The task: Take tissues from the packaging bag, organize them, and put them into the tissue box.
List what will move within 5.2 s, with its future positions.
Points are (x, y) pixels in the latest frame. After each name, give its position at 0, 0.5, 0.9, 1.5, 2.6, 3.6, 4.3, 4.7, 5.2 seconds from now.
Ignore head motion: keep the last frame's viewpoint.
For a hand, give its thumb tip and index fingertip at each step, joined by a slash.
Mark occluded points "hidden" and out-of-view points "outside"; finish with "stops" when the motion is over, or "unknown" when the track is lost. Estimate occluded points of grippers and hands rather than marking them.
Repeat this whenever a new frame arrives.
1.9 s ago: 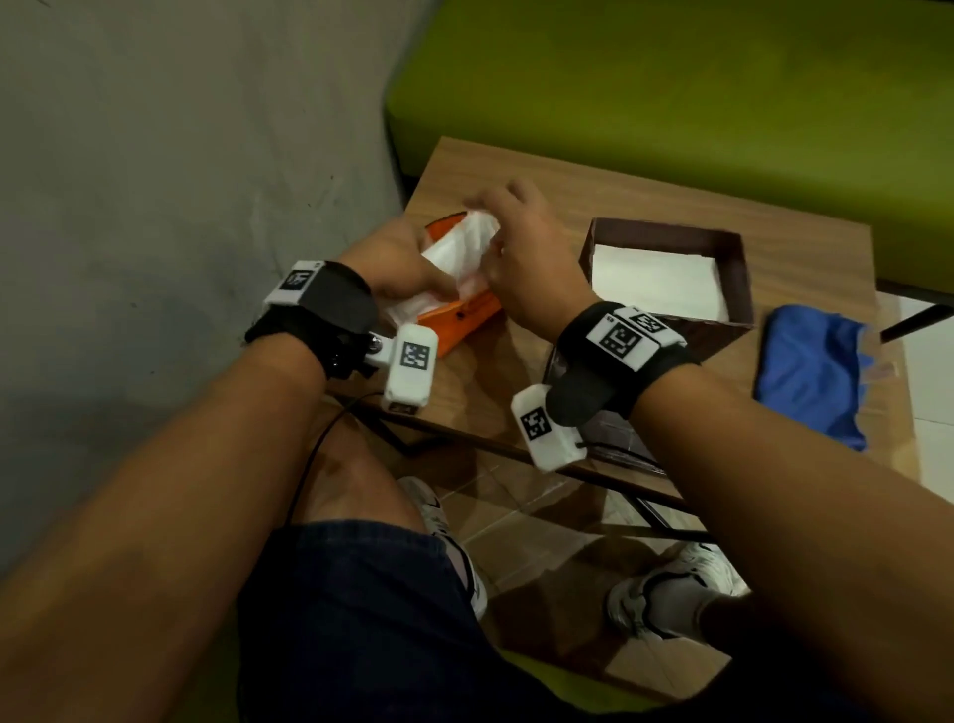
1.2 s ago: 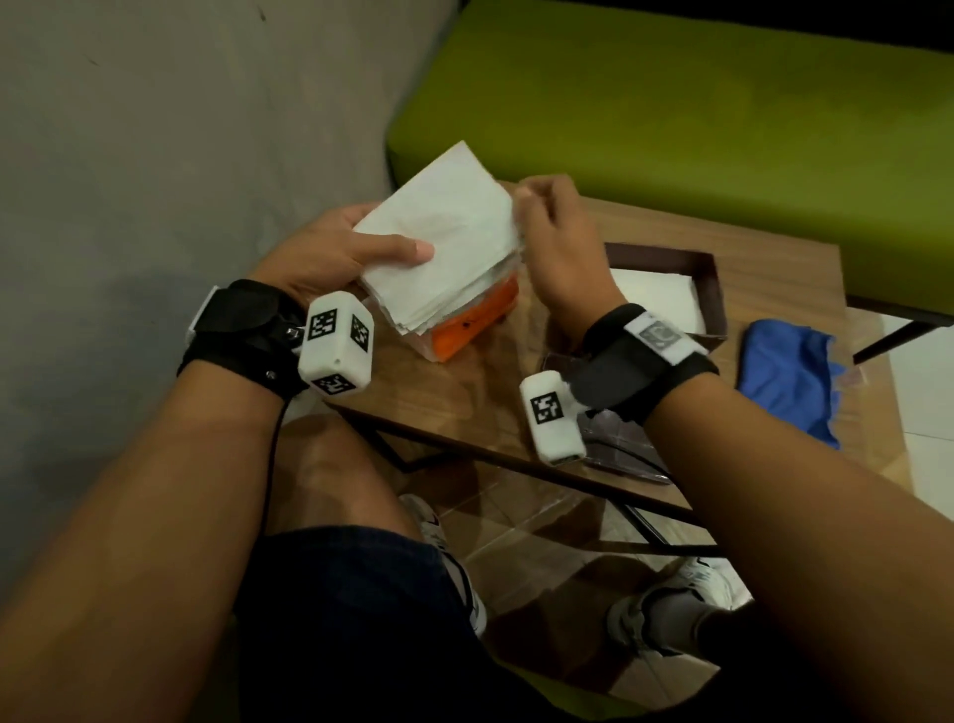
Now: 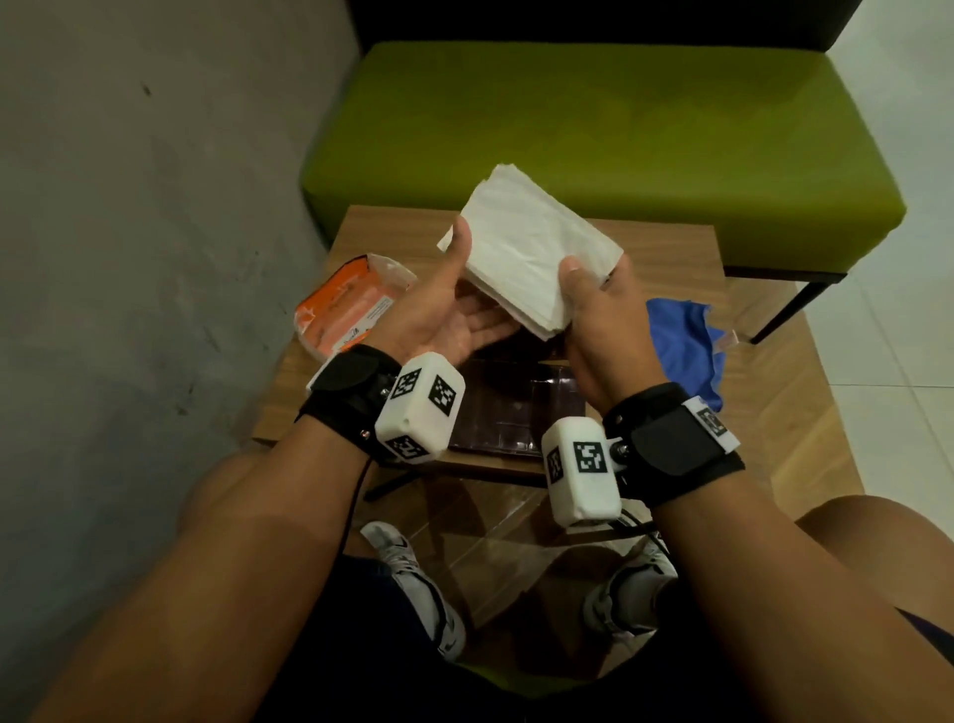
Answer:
stack of white tissues: (531, 249) (517, 302) (514, 318) (515, 285) (534, 275) (512, 281) (523, 266) (509, 254) (499, 238)
left hand: (467, 226)/(500, 263) (496, 261)/(517, 264) (502, 269)/(513, 264) (482, 247)/(495, 270) (497, 264)/(499, 276) (495, 257)/(508, 271) (501, 230)/(514, 234) (486, 237)/(499, 228) (467, 230)/(491, 231)
right hand: (561, 266)/(570, 249) (544, 228)/(520, 267) (552, 240)/(540, 261) (559, 255)/(554, 256) (585, 271)/(578, 257) (565, 245)/(565, 255) (557, 228)/(555, 259) (561, 240)/(572, 248) (518, 296)/(523, 298)

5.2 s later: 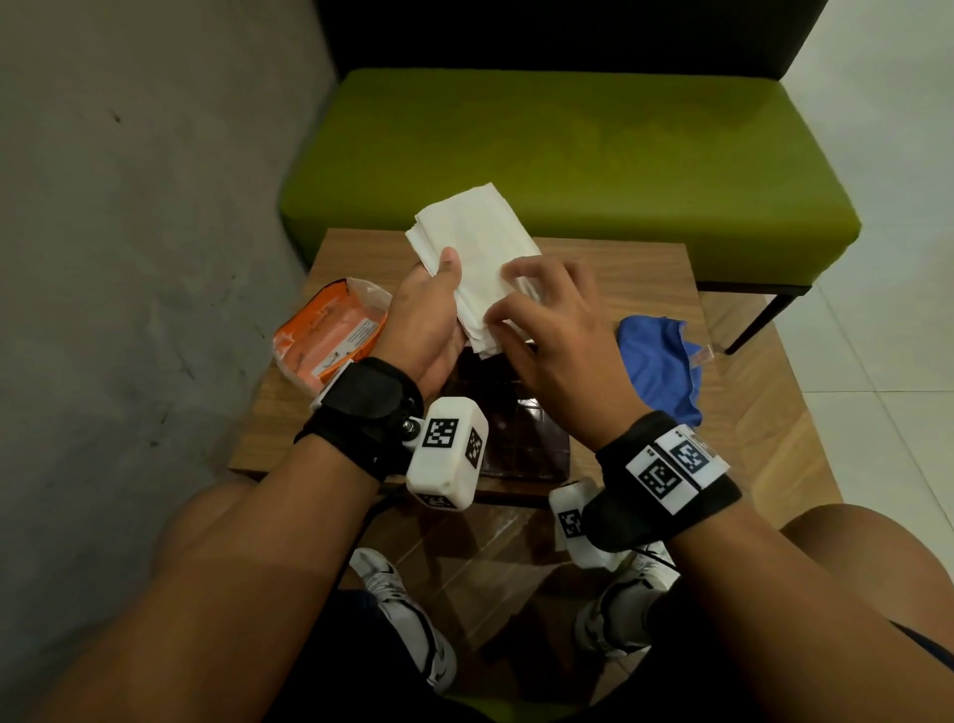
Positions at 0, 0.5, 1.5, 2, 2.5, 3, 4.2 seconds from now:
stack of white tissues: (477, 261) (481, 266) (521, 269) (510, 285) (511, 296) (520, 275) (517, 307)
left hand: (446, 254)/(469, 254) (439, 253)/(461, 251) (474, 246)/(500, 269) (463, 263)/(485, 271) (474, 236)/(481, 278) (470, 285)/(460, 273) (488, 329)/(485, 299)
right hand: (498, 318)/(503, 320) (536, 282)/(559, 271) (482, 289)/(478, 264) (574, 231)/(527, 267) (567, 260)/(549, 270) (571, 255)/(570, 266) (557, 295)/(553, 278)

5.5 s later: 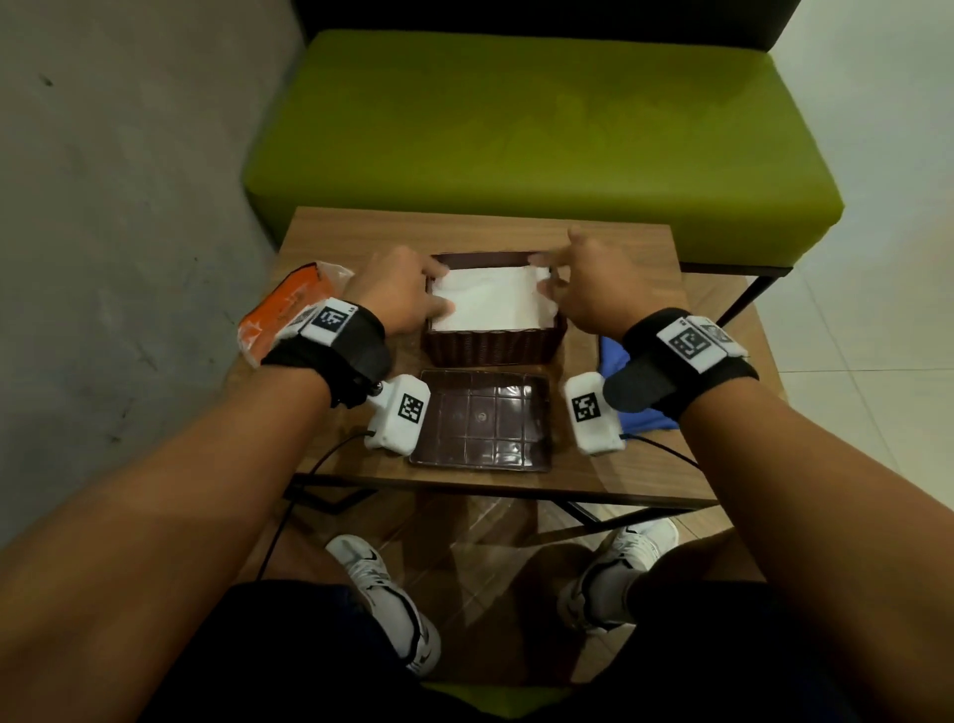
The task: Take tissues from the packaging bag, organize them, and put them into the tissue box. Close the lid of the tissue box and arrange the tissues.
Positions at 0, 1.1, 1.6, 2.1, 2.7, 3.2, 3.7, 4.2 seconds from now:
stack of white tissues: (493, 298) (493, 298) (493, 298) hidden hidden hidden hidden (483, 279)
brown woven tissue box: (493, 316) (493, 316) (493, 316) (493, 316) (493, 316) (489, 316) (482, 260) (485, 310)
flat brown plastic lid: (480, 422) (480, 422) (480, 430) (499, 337) (493, 286) (489, 289) (484, 296) hidden
left hand: (450, 304)/(442, 271) (455, 264)/(450, 248) (424, 405)/(410, 404) (421, 331)/(410, 317) (431, 291)/(423, 279) (431, 296)/(424, 300) (432, 247)/(423, 291) (444, 369)/(421, 287)
right hand: (545, 283)/(539, 257) (544, 249)/(528, 254) (538, 419)/(546, 428) (578, 334)/(593, 320) (545, 283)/(566, 280) (551, 280)/(559, 294) (545, 229)/(552, 272) (536, 353)/(548, 310)

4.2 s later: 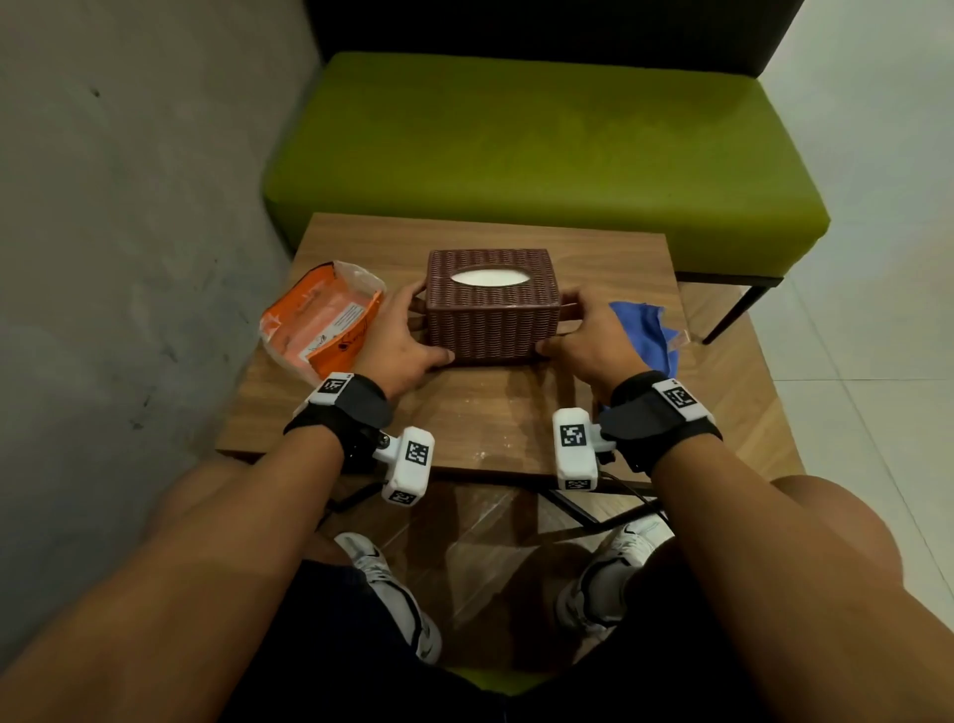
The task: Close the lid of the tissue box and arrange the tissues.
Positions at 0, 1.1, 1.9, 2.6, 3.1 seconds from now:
stack of white tissues: (490, 277) (492, 316) (469, 315) (492, 298) (496, 293)
brown woven tissue box: (492, 306) (494, 335) (492, 338) (496, 325) (495, 322)
left hand: (452, 361)/(432, 285) (472, 373)/(433, 271) (467, 372)/(445, 278) (468, 360)/(444, 266) (470, 359)/(443, 262)
right hand: (539, 347)/(550, 307) (541, 329)/(542, 297) (485, 313)/(481, 317) (491, 274)/(495, 276) (516, 234)/(510, 227)

